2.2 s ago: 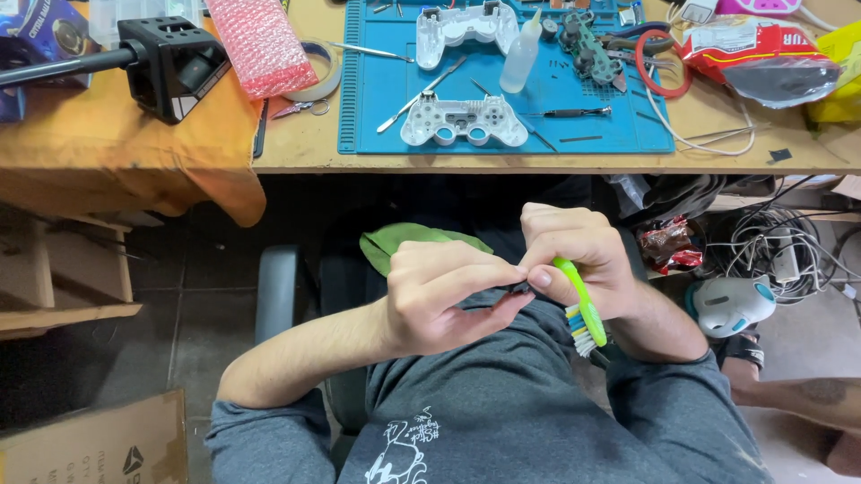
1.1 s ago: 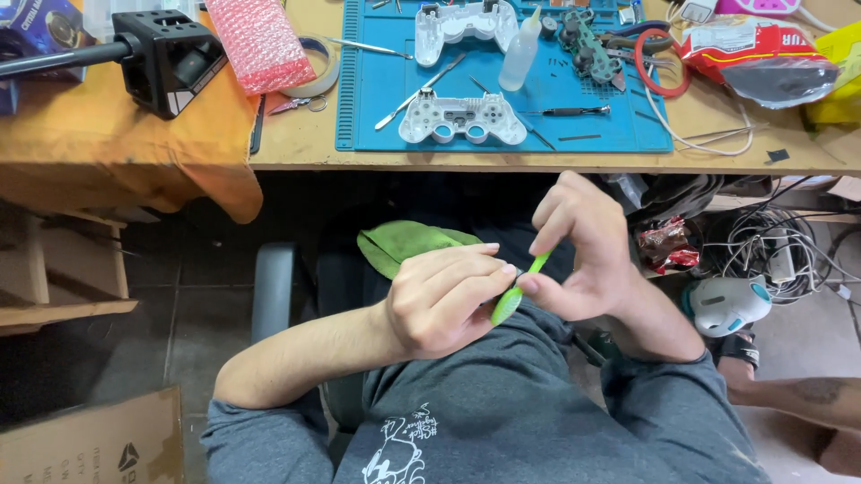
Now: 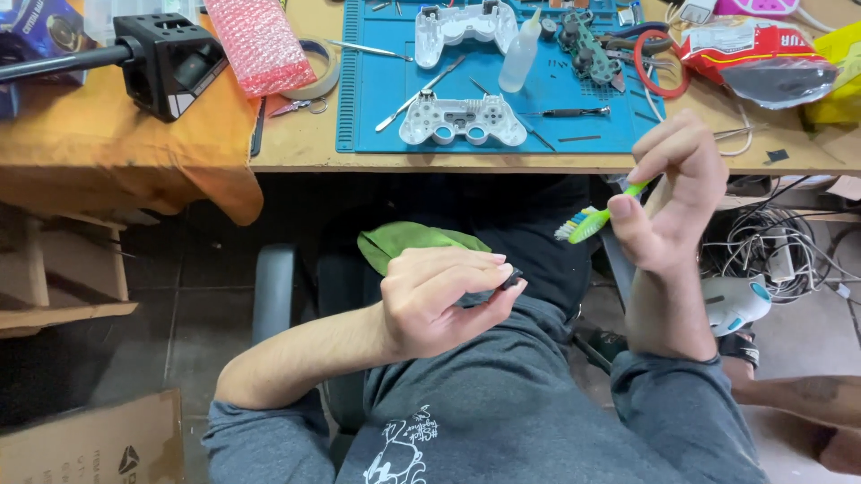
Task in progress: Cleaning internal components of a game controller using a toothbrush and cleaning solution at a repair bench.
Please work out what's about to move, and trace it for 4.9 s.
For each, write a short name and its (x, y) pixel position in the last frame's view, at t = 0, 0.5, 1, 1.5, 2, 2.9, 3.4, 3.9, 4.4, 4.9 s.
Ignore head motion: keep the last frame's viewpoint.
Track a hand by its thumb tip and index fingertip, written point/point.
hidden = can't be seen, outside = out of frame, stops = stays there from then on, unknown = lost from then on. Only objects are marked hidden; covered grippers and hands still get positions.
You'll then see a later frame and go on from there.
green toothbrush: (630, 192) (574, 235) (565, 237) (561, 240) (572, 220) (555, 241) (587, 242) (576, 257) (569, 253) (631, 241)
left hand: (519, 282)/(503, 280) (522, 280)/(511, 279) (524, 279)/(511, 282) (523, 283)/(510, 281) (517, 278)/(505, 277) (521, 279)/(511, 278) (526, 286)/(513, 274) (517, 270)/(519, 275) (518, 268)/(524, 269) (518, 274)/(507, 265)
right hand: (622, 193)/(642, 175) (550, 246)/(573, 224) (543, 254)/(560, 228) (537, 255)/(558, 232) (546, 233)/(571, 214) (531, 256)/(556, 232) (561, 297)/(530, 249) (525, 273)/(522, 268) (516, 276)/(523, 266) (562, 234)/(554, 244)

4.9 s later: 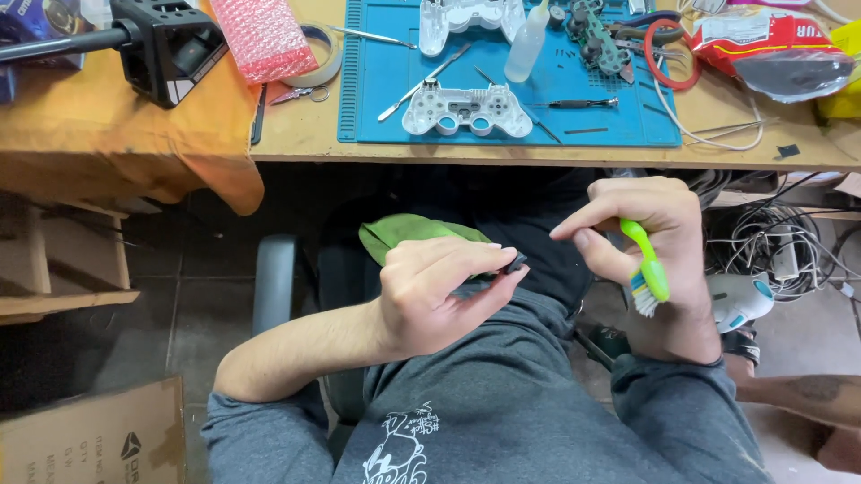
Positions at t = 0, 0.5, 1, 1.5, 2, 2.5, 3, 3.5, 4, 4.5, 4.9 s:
green toothbrush: (635, 235) (606, 196) (556, 224) (557, 225) (596, 164) (558, 226) (576, 219) (575, 242) (582, 265) (580, 252) (574, 258)
left hand: (520, 268)/(509, 258) (516, 267)/(507, 267) (515, 268)/(502, 269) (512, 265)/(500, 266) (514, 264)/(502, 262) (517, 264)/(507, 262) (515, 264)/(507, 264) (515, 270)/(514, 273) stops
right hand: (565, 227)/(556, 237) (613, 192)/(598, 179) (544, 233)/(551, 215) (545, 235)/(553, 215) (578, 164)/(603, 156) (544, 237)/(555, 216) (559, 228)/(576, 208) (530, 283)/(517, 252) (532, 256)/(529, 267) (525, 265)/(521, 265) (516, 272)/(520, 261)

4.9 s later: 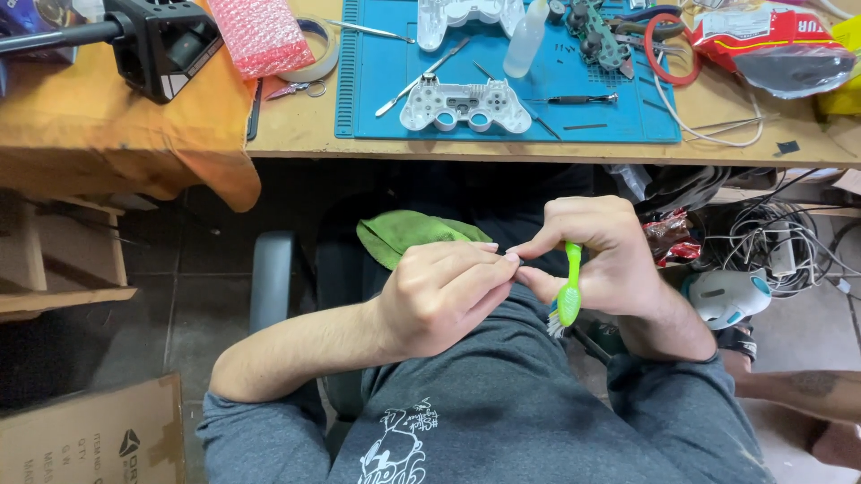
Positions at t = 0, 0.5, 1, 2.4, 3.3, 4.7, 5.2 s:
green toothbrush: (573, 255) (598, 282) (611, 310) (571, 91) (589, 107) stops
small black controller button: (515, 266) (526, 281) (530, 293) (515, 263) (538, 282) (551, 304) (544, 286)
translucent squeeze bottle: (526, 40) (526, 40) (526, 40) (526, 40) (670, 52) (674, 175) (658, 175)
left hand: (515, 266)/(515, 270) (516, 279)/(517, 285) (529, 301)/(531, 283) (512, 268)/(512, 256) (537, 291)/(536, 275) (547, 310)/(552, 298) (541, 292)/(546, 277)
right hand: (515, 270)/(519, 259) (522, 281)/(522, 273) (536, 289)/(541, 287) (564, 75)/(577, 47) (683, 74)/(666, 7) (706, 192)/(642, 151) (693, 201)/(676, 132)

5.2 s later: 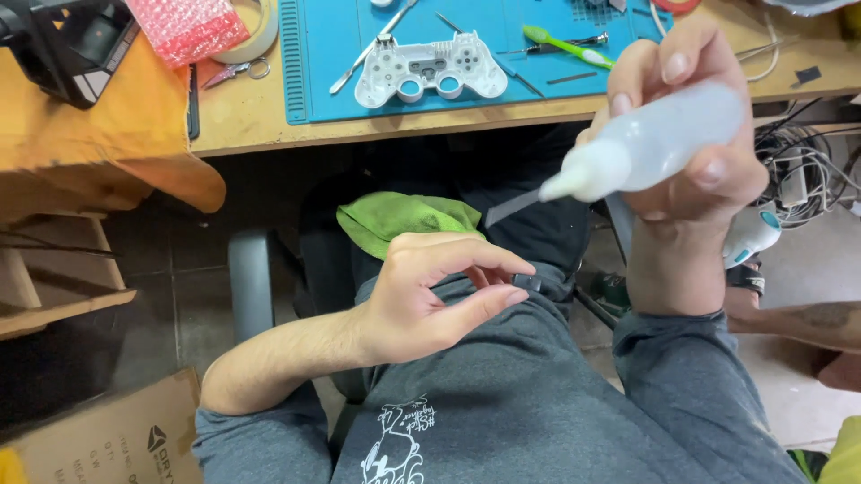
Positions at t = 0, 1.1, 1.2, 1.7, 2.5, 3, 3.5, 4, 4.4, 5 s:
green toothbrush: (572, 50) (572, 50) (554, 45) (584, 15) (567, 253) (558, 249) (532, 288) (540, 273) (541, 259) (533, 257)
small black controller button: (526, 282) (504, 307) (505, 306) (514, 299) (518, 293) (518, 293) (513, 285) (509, 282) (510, 284) (504, 270)
translucent squeeze bottle: (652, 142) outside stops
left hand: (523, 290)/(528, 273) (503, 313)/(506, 300) (504, 314)/(507, 302) (511, 306)/(515, 290) (514, 303)/(516, 287) (513, 301)/(521, 285) (508, 289)/(517, 276) (507, 287)/(513, 272) (509, 289)/(515, 274) (501, 274)/(505, 257)
right hand: (698, 167)/(675, 79) (532, 2)/outside (548, 30)/(558, 25) (581, 17)/(581, 12) (579, 248)/(560, 240) (548, 252)/(569, 227) (510, 305)/(530, 277) (514, 288)/(542, 261) (527, 269)/(541, 246) (521, 271)/(533, 245)

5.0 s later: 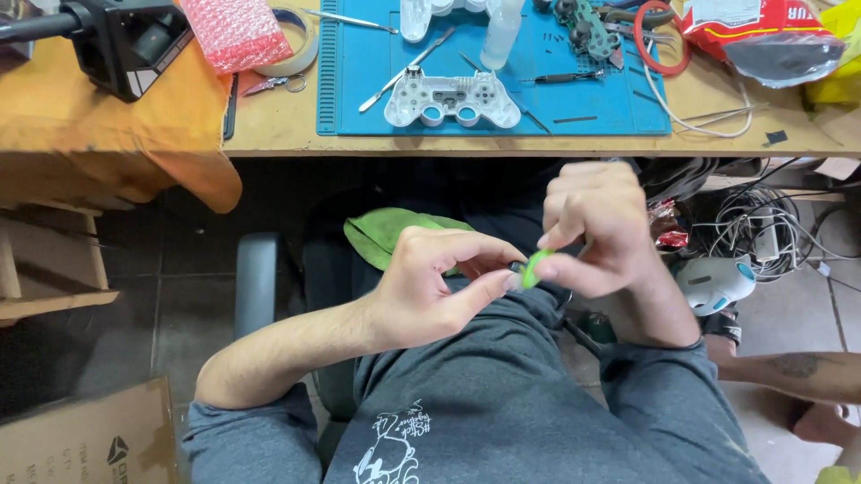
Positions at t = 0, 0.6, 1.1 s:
green toothbrush: (550, 250) (587, 242) (550, 279)
left hand: (515, 273)/(519, 258) (520, 284)/(526, 273) (519, 283)/(526, 277)
right hand: (534, 269)/(542, 251) (573, 262)/(591, 237) (532, 313)/(549, 275)

